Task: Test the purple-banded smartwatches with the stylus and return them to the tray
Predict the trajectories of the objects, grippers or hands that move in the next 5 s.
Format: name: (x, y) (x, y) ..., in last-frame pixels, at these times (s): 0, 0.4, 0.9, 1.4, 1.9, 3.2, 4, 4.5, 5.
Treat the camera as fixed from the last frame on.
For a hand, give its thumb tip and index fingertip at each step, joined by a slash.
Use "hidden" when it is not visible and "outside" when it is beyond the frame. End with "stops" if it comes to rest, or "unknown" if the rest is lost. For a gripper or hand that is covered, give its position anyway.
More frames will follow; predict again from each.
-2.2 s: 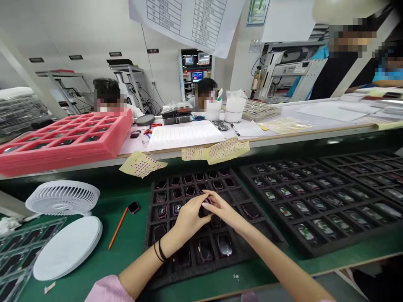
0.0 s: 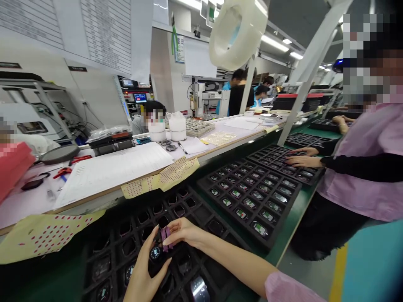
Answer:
purple smartwatch: (166, 239) (166, 244) (165, 249) (165, 248) (183, 244) hidden hidden hidden hidden
purple smartwatch: (99, 249) (99, 249) (99, 249) (99, 249) (99, 249) (99, 249) outside outside outside
left hand: (166, 256)/(156, 230) (165, 264)/(156, 233) (167, 269)/(156, 234) (167, 267)/(156, 233) (183, 256)/(183, 232) outside outside outside outside
right hand: (164, 247)/(162, 236) (162, 250)/(162, 239) (163, 254)/(162, 240) (164, 252)/(162, 239) (185, 246)/(178, 237) (102, 246)/(110, 240) outside/(58, 300) outside outside

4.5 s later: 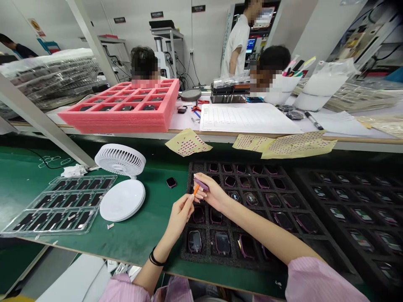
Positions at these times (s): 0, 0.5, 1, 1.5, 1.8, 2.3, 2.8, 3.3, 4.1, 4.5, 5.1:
orange stylus: (194, 194) (193, 195) (187, 197) (167, 201) (168, 209) (164, 209) (173, 205) (187, 198) (188, 197) (165, 201) (166, 205)
purple smartwatch: (201, 185) (201, 185) (199, 185) (198, 163) (194, 169) stops
purple smartwatch: (213, 167) (213, 167) (213, 167) (212, 166) (212, 165) (210, 164) (196, 170) (193, 190) (194, 191) (203, 169) (208, 169)
left hand: (194, 196)/(198, 203) (193, 196)/(197, 203) (189, 192)/(191, 203) (173, 200)/(165, 210) (170, 209)/(167, 218) (168, 209)/(165, 209) (174, 204)/(177, 208) (189, 197)/(192, 208) (187, 196)/(191, 208) (175, 195)/(171, 208) (171, 203)/(170, 208)
right hand: (194, 175)/(199, 181) (194, 176)/(197, 180) (193, 175)/(197, 184) (196, 163)/(196, 161) (202, 165)/(202, 162) (205, 163)/(208, 166) (196, 164)/(198, 167) (187, 179)/(193, 186) (189, 180)/(194, 188) (201, 165)/(202, 166) (223, 165)/(226, 167)

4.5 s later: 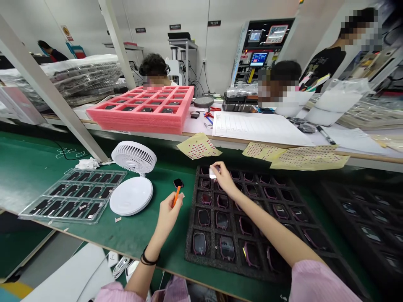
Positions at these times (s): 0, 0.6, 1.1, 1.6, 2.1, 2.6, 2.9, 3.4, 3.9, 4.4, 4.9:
orange stylus: (176, 198) (174, 204) (207, 197) (207, 197) (207, 197) (178, 198) (172, 203) (177, 201) (221, 198) stops
purple smartwatch: (235, 174) (234, 174) (217, 185) (215, 192) (215, 195) (230, 169) (233, 172) stops
purple smartwatch: (248, 177) (248, 177) (248, 177) (248, 177) (248, 177) (248, 176) (248, 175) (248, 174) (226, 196) stops
left hand: (185, 194)/(180, 206) (179, 202)/(177, 207) (208, 195)/(209, 208) (207, 196)/(209, 210) (206, 197)/(208, 210) (187, 196)/(180, 208) (179, 201)/(176, 212) (180, 200)/(180, 203) (220, 199)/(221, 212) stops
right hand: (210, 168)/(211, 169) (230, 171)/(234, 172) (211, 177)/(213, 182) (208, 180)/(211, 187) (208, 183)/(211, 186) (225, 163)/(229, 166) (229, 167)/(232, 170) (243, 169)/(250, 172) (217, 183)/(222, 192) stops

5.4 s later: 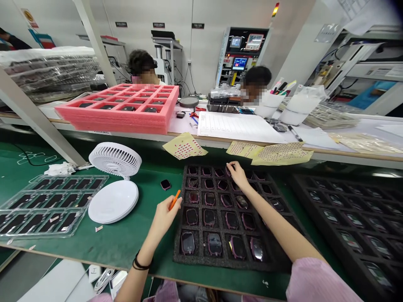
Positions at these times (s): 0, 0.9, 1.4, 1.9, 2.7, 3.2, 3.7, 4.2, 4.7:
orange stylus: (174, 200) (180, 200) (210, 203) (208, 203) (188, 223) (161, 209) (161, 209) (209, 206) (208, 202)
purple smartwatch: (223, 186) (234, 173) stops
purple smartwatch: (247, 174) (247, 173) (211, 199) (218, 199) (224, 187) (250, 170) (249, 175) stops
purple smartwatch: (261, 174) (261, 174) (261, 174) (261, 174) (261, 174) (260, 174) (260, 173) (219, 196) (215, 199)
left hand: (183, 199)/(177, 210) (181, 201)/(184, 207) (209, 201)/(208, 215) (210, 202)/(210, 215) (199, 196)/(194, 208) (167, 205)/(161, 215) (168, 205)/(163, 213) (209, 204)/(212, 211) (212, 200)/(208, 210)

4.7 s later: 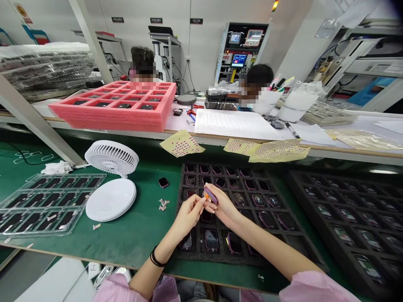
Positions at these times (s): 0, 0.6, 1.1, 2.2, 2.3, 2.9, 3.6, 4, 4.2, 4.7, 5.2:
orange stylus: (205, 199) (205, 198) (206, 200) (189, 204) (187, 208) (206, 202) (202, 198) (177, 196) (163, 199) (160, 200) (203, 200)
purple smartwatch: (211, 195) (211, 195) (212, 197) (214, 190) (215, 191) (213, 195) (213, 197) (233, 184) (261, 169) (259, 172) (259, 172)
purple smartwatch: (264, 185) (264, 185) (264, 185) (264, 185) (264, 185) (264, 185) (264, 185) (264, 185) (264, 185) (266, 183) (238, 182)
left hand: (208, 197)/(205, 207) (208, 197)/(206, 207) (208, 199)/(207, 207) (189, 204)/(200, 202) (191, 207)/(200, 205) (205, 202)/(205, 217) (202, 200)/(201, 214) (184, 196)/(181, 206) (170, 198)/(167, 208) (165, 199)/(162, 211) (200, 204)/(204, 208)
right hand: (206, 185)/(207, 192) (206, 184)/(208, 193) (205, 185)/(207, 193) (212, 182)/(217, 190) (212, 183)/(217, 190) (208, 185)/(212, 195) (206, 186)/(211, 197) (231, 176)/(231, 177) (256, 165)/(258, 167) (261, 178)/(266, 182) (241, 178)/(235, 174)

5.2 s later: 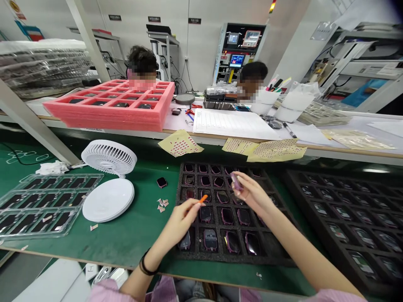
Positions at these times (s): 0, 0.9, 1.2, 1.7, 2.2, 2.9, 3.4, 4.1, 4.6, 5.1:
orange stylus: (201, 200) (214, 202) (214, 203) (198, 199) (161, 198) (167, 202) (171, 202) (213, 200) (214, 201) (202, 198)
purple smartwatch: (236, 182) (221, 196) (219, 198) (213, 204) (257, 178) (259, 181) (260, 182) (265, 184) stops
purple smartwatch: (247, 184) (247, 184) (247, 184) (247, 184) (247, 184) (247, 184) (247, 182) (223, 190) (224, 193) (214, 198)
left hand: (198, 205)/(202, 208) (212, 204)/(214, 217) (214, 205)/(215, 219) (208, 200)/(205, 211) (164, 199)/(160, 209) (171, 200)/(170, 208) (175, 202)/(174, 210) (212, 201)/(212, 213) (215, 201)/(216, 215) (212, 199)/(207, 208)
right hand: (239, 179)/(233, 175) (215, 184)/(216, 191) (214, 187)/(214, 194) (210, 194)/(209, 194) (255, 174)/(254, 174) (255, 178)/(253, 180) (242, 179)/(248, 184) (215, 182)/(215, 188) (213, 184)/(214, 190) (209, 190)/(207, 191)

